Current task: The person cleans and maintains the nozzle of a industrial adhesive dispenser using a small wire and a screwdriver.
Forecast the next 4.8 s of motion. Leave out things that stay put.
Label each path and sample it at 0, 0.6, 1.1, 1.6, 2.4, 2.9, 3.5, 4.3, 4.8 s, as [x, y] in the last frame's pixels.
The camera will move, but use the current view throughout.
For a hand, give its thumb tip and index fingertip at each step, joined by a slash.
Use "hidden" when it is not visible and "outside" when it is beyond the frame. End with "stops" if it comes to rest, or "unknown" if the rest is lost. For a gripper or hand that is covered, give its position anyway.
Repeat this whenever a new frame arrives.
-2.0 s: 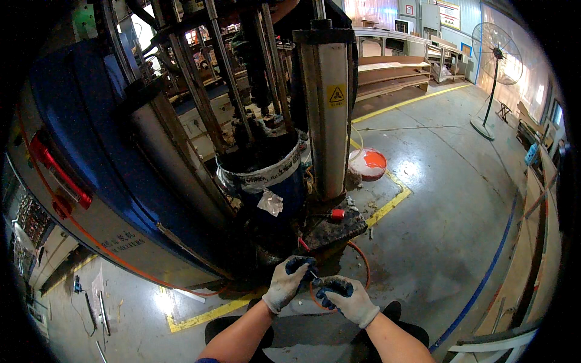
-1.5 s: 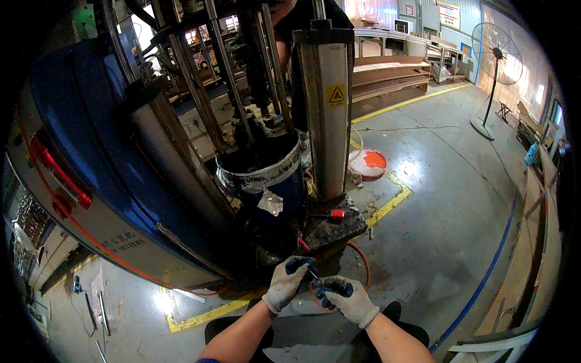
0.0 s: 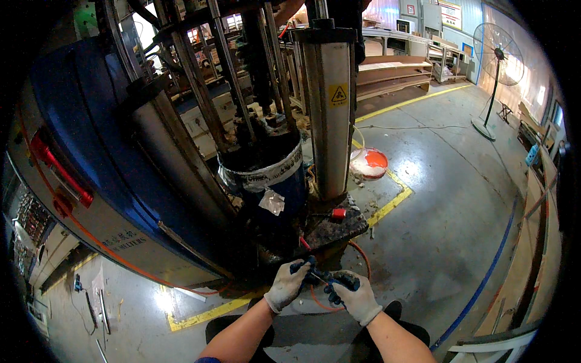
left hand: [309, 262]/[312, 268] [294, 253]/[302, 254] [312, 264]/[315, 265] [318, 274]/[320, 272] [320, 276]/[320, 275] stops
right hand: [334, 284]/[331, 279] [334, 283]/[332, 275] [332, 283]/[332, 275] [328, 288]/[330, 276] [323, 291]/[327, 277] stops

